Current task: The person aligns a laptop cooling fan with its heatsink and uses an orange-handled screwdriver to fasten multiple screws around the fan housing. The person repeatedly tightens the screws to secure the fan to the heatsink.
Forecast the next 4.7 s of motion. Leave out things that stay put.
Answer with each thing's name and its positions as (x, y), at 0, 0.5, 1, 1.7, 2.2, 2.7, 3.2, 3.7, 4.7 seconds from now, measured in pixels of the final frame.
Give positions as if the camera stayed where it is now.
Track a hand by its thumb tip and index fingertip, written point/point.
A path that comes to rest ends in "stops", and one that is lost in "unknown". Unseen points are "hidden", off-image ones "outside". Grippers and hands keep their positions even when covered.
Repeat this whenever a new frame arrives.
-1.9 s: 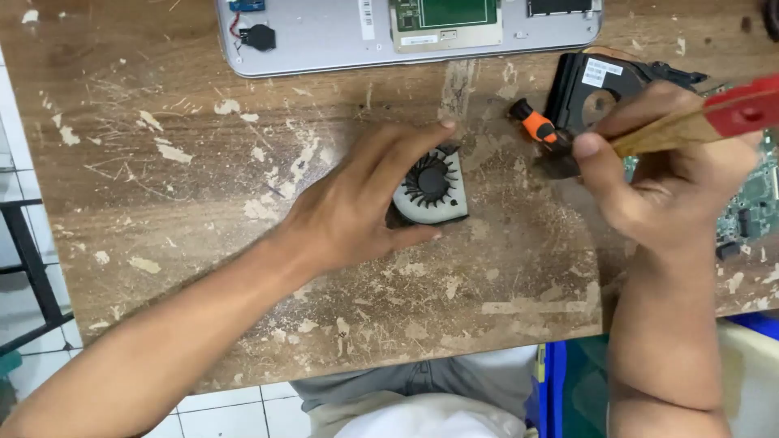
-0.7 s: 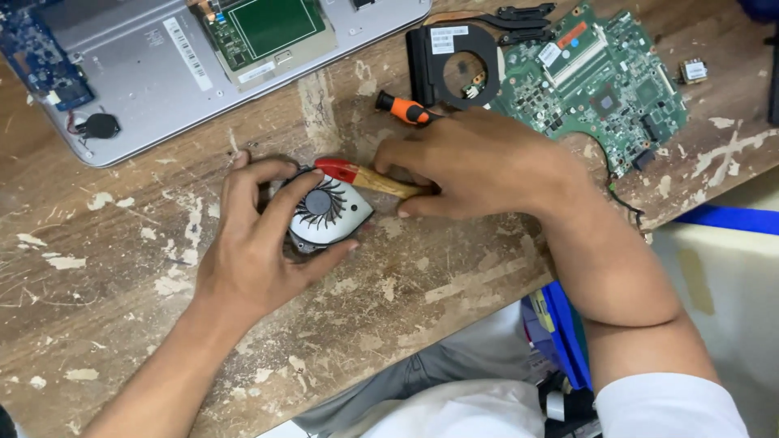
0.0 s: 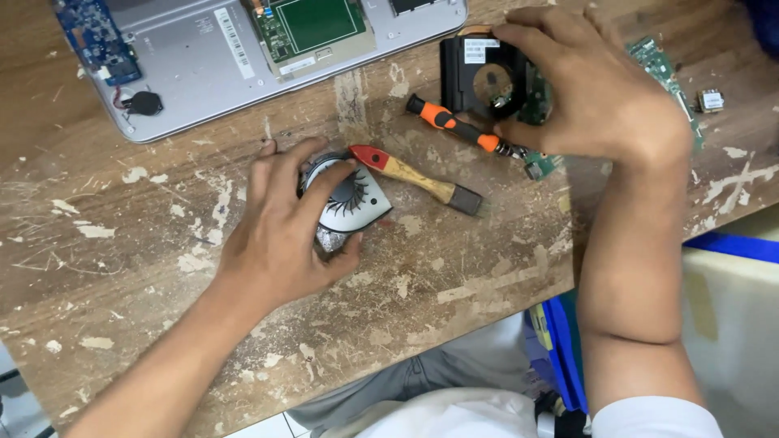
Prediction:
laptop cooling fan: (348, 198) (339, 205) (320, 222) (332, 231) (312, 261) (315, 257) (337, 269) (350, 230) (338, 205)
black heatsink with fan cover: (487, 71) (501, 60) (387, 251) (375, 190) (383, 162) (385, 161) (381, 164) (380, 162) (342, 180)
left hand: (364, 234)/(351, 159) (367, 247)/(342, 150) (356, 290)/(310, 150) (349, 274)/(341, 143) (305, 246)/(311, 153) (289, 231)/(303, 165) (300, 257)/(336, 181) (324, 249)/(342, 162) (338, 240)/(304, 146)
right hand: (503, 136)/(498, 30) (507, 128)/(503, 6) (421, 316)/(352, 208) (374, 261)/(352, 144) (374, 228)/(375, 117) (375, 230)/(380, 118) (377, 232)/(375, 118) (373, 230)/(374, 117) (358, 248)/(329, 151)

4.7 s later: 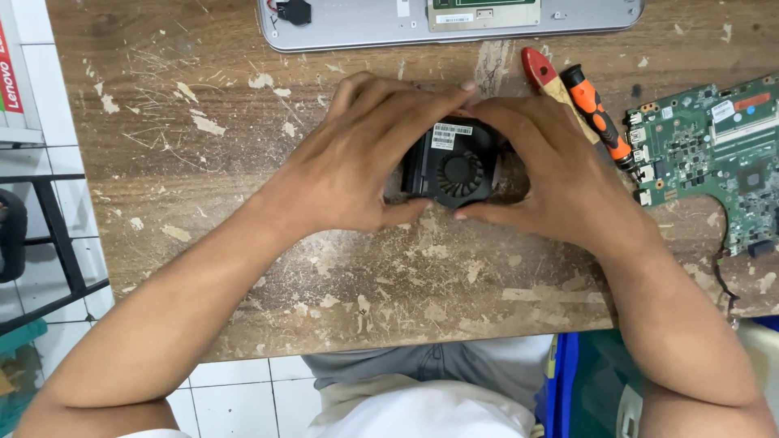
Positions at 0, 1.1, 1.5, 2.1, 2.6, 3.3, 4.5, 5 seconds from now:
laptop cooling fan: (456, 170) (444, 175) (429, 184) (431, 177) (432, 175) (433, 172) (435, 170) (420, 175)
black heatsink with fan cover: (460, 147) (446, 151) (438, 162) (445, 153) (445, 151) (447, 148) (449, 146) (439, 152)
left hand: (431, 207)/(459, 99) (428, 211)/(455, 103) (439, 220)/(461, 112) (434, 218)/(464, 104) (418, 212)/(460, 108) (438, 215)/(450, 125) (436, 212)/(453, 126) (414, 226)/(447, 134)
right hand: (457, 219)/(472, 112) (464, 212)/(466, 124) (453, 213)/(456, 130) (494, 148)/(489, 116) (494, 142)/(489, 110) (498, 136)/(491, 111) (498, 134)/(491, 108) (487, 155)/(486, 118)

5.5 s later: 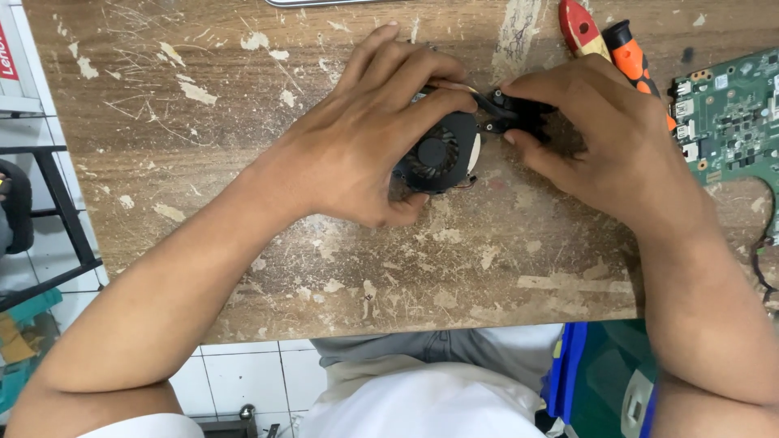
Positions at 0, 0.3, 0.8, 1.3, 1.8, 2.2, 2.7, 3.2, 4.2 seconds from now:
laptop cooling fan: (433, 152) (433, 152) (434, 152) (433, 152) (435, 153) (435, 150) (436, 149) (449, 177) (454, 184)
black heatsink with fan cover: (455, 127) (455, 126) (455, 125) (448, 123) (456, 122) (460, 122) (463, 121) (472, 148) (474, 155)
orange and black screwdriver: (644, 83) (644, 83) (644, 83) (644, 83) (644, 83) (644, 83) (710, 96) (768, 37) (498, 59)
left hand: (427, 208)/(466, 106) (426, 207)/(466, 104) (424, 211)/(467, 104) (424, 208)/(458, 99) (431, 207)/(463, 97) (421, 210)/(462, 89) (431, 202)/(462, 91) (459, 227)/(474, 126) (465, 218)/(455, 128)
right hand: (510, 128)/(514, 85) (510, 126)/(511, 89) (509, 127)/(516, 89) (508, 127)/(514, 85) (511, 128)/(517, 86) (680, 30)/outside (626, 107)/(634, 85) (702, 54)/(714, 43) (543, 68)/(576, 44)

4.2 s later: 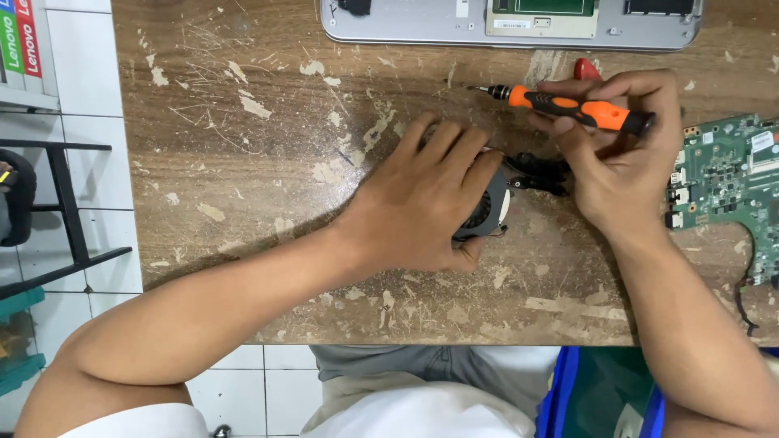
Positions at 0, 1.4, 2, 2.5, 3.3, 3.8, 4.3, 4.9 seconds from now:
laptop cooling fan: (480, 207) (462, 183) (458, 180) (472, 193) (464, 180) (460, 184) stops
black heatsink with fan cover: (499, 183) (507, 140) (505, 141) (505, 141) (498, 147) (487, 153) (483, 160) (482, 160)
orange and black screwdriver: (567, 107) (624, 114) (628, 117) (625, 134) (629, 145) (590, 139) (560, 152) (552, 147)
left hand: (486, 239)/(484, 158) (503, 180)/(510, 153) (504, 179)/(498, 165) (497, 170)/(487, 159) (492, 202)/(491, 143) (476, 215)/(479, 140) (478, 216)/(476, 144) (473, 216)/(474, 145)
right hand: (567, 114)/(598, 97) (638, 107)/(649, 96) (636, 115)/(648, 101) (615, 132)/(652, 112) (606, 162)/(743, 101) (567, 156)/(666, 110) (551, 168)/(607, 128) (513, 161)/(593, 113)

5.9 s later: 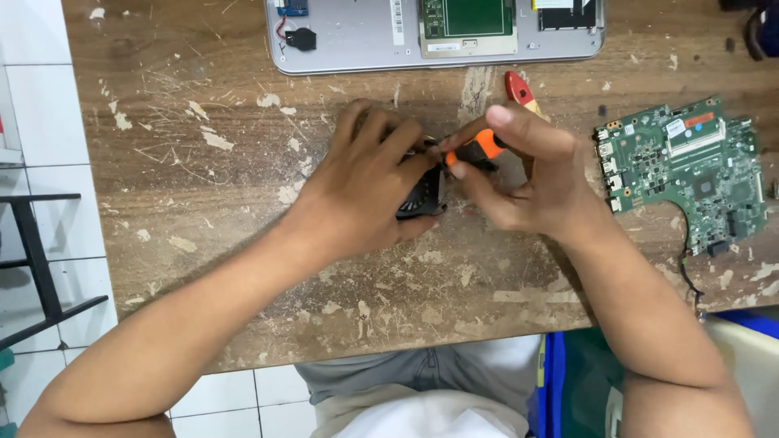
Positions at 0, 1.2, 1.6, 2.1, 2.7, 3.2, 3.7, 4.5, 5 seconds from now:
black heatsink with fan cover: (432, 174) (432, 173) (433, 171) (430, 169) (427, 168) (428, 171) (425, 162) stops
left hand: (432, 229)/(430, 165) (433, 239)/(420, 161) (437, 212)/(416, 166) (438, 211)/(417, 168) (431, 212)/(415, 167) (428, 213)/(421, 171) (400, 220)/(422, 178) stops
right hand: (454, 160)/(498, 117) (443, 166)/(468, 106) (460, 170)/(481, 116) (455, 173)/(479, 131) (447, 172)/(469, 127) (443, 178)/(465, 128) (464, 172)/(489, 115) (443, 175)/(473, 118) (452, 172)/(470, 114)

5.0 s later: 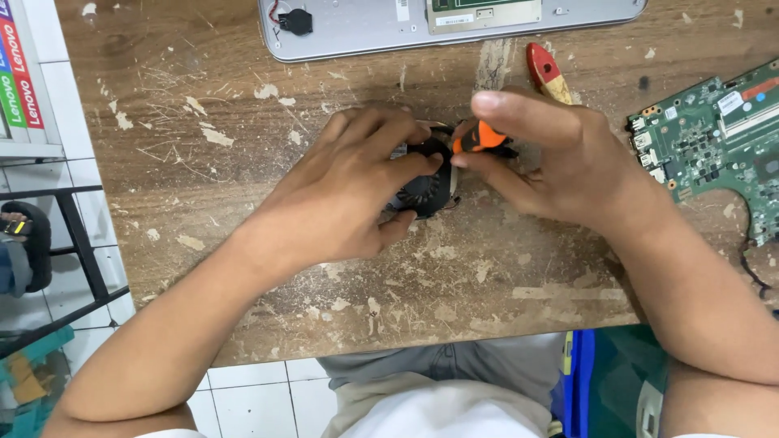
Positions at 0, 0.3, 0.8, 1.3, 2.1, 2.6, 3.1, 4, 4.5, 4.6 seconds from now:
orange and black screwdriver: (478, 137) (483, 136) (480, 137) (491, 138) (510, 112) (507, 116) (482, 142) (608, 37) (531, 52) (517, 59)
left hand: (406, 214)/(428, 172) (409, 213)/(431, 170) (407, 222)/(456, 182) (407, 225)/(445, 173) (391, 219)/(435, 164) (393, 220)/(435, 168) (402, 227)/(432, 173) (411, 222)/(431, 167) (410, 230)/(445, 156) (410, 230)/(445, 155)
right hand: (465, 162)/(481, 100) (464, 165)/(483, 100) (463, 164)/(483, 98) (476, 161)/(504, 103) (479, 140)/(538, 73) (478, 145)/(534, 75) (481, 167)/(498, 106) (542, 67)/(682, 19) (504, 59)/(585, 24) (492, 64)/(567, 38)

